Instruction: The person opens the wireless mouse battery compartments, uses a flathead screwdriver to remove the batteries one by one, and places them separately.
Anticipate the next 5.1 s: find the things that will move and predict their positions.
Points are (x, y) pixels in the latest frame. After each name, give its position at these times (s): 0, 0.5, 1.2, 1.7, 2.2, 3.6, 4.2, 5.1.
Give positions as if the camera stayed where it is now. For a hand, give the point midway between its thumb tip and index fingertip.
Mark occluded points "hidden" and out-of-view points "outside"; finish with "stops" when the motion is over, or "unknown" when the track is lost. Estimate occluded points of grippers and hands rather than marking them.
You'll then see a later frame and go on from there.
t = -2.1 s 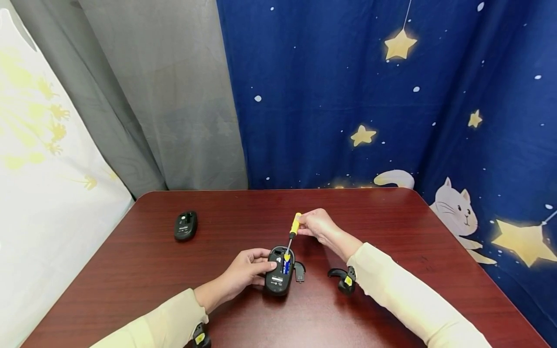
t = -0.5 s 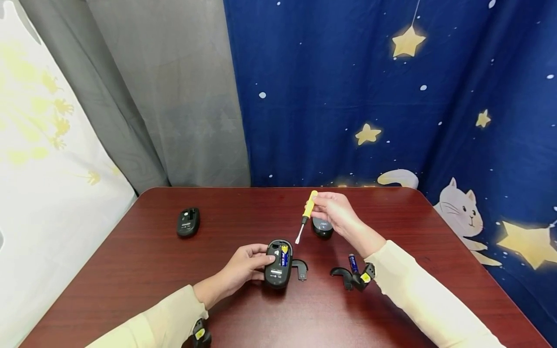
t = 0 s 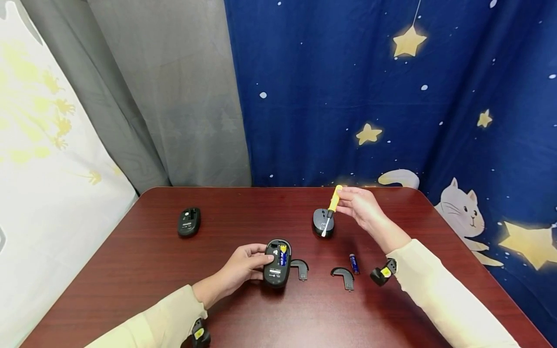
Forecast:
yellow-handled screwdriver: (332, 210) (353, 214) (362, 225) (361, 230) stops
right hand: (332, 192) (351, 196) (356, 208) (356, 215) (355, 219) (355, 220) (360, 212) (317, 221)

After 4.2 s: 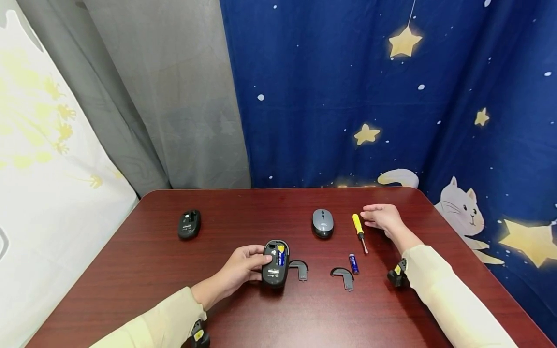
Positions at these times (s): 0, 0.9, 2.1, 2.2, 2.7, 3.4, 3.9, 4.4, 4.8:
black wireless mouse: (275, 264) (277, 266) (280, 270) (279, 270) (279, 272) (278, 272) (275, 267) (270, 257) (266, 251)
blue and yellow battery: (281, 255) (282, 257) (287, 263) (286, 263) (286, 264) (286, 262) (294, 244) (311, 245) (318, 257)
left hand: (267, 257) (268, 259) (272, 263) (272, 263) (272, 264) (272, 265) (267, 260) (262, 251) (257, 245)
right hand: (359, 212) (316, 221) (283, 255) (283, 256) (282, 259) (282, 255) (291, 237) (304, 237) (309, 250)

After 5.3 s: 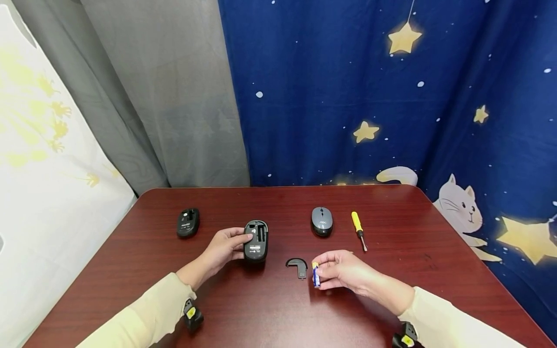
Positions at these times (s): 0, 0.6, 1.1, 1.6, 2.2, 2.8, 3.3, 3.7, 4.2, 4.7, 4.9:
black wireless mouse: (256, 241) (243, 229) (231, 221) (226, 219) stops
blue and yellow battery: (316, 276) (315, 291) stops
left hand: (246, 236) (233, 223) (222, 215) (219, 215) (216, 215) (213, 216) (212, 215) (212, 212) (224, 200) (259, 207) (269, 211)
right hand: (310, 270) (307, 286) (306, 289) (304, 291) (305, 291) (307, 290) (308, 291) (309, 289) (314, 261) (325, 229) (326, 221)

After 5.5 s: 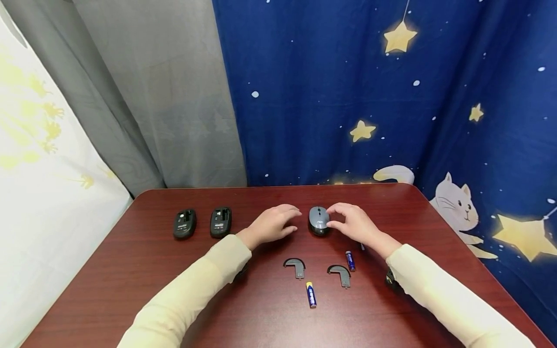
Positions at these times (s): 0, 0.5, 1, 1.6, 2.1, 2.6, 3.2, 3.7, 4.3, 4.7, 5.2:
gray and black wireless mouse: (319, 220) (319, 220) (319, 220) (320, 221) (320, 220) (319, 218) (317, 214) (314, 209) (308, 214) (302, 220) (299, 229)
left hand: (293, 221) (305, 227) (308, 226) (309, 225) (308, 224) (309, 219) (307, 214) (304, 207) (298, 206) (292, 211) (287, 220)
right hand: (322, 220) (322, 225) (320, 227) (320, 227) (320, 227) (320, 220) (319, 215) (318, 207) (312, 205) (307, 209) (303, 214)

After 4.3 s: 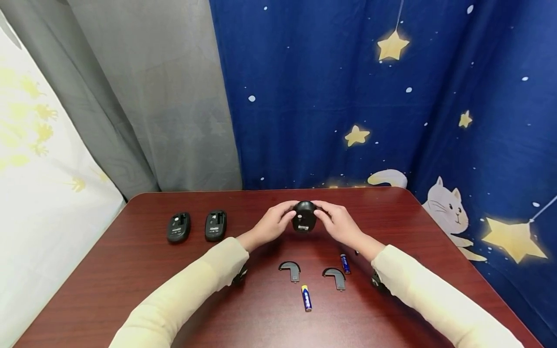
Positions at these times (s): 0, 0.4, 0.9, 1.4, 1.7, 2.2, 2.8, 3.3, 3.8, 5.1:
gray and black wireless mouse: (304, 217) (298, 223) (295, 232) (291, 241) (292, 244) (290, 247) (287, 250) stops
black curved battery cover: hidden (301, 211) (297, 217) (294, 225) (295, 229) (293, 231) (290, 234) stops
left hand: (294, 209) (288, 214) (283, 223) (280, 230) (280, 234) (282, 245) (279, 248) stops
right hand: (307, 207) (303, 212) (299, 217) (295, 224) (295, 228) (294, 232) (290, 232) (282, 235) (281, 238) (283, 233)

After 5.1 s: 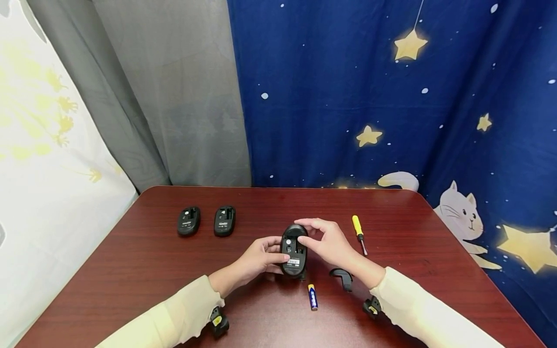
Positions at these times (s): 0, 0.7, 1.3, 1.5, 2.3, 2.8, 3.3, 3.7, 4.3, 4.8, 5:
gray and black wireless mouse: (293, 251) (290, 253) (286, 253) stops
black curved battery cover: (298, 231) (306, 215) (308, 215) (309, 218) (310, 231) stops
right hand: (292, 231) (303, 215) (306, 216) (306, 218) (308, 230) (308, 231) (308, 231) (309, 232) (312, 225) (333, 209) (341, 208)

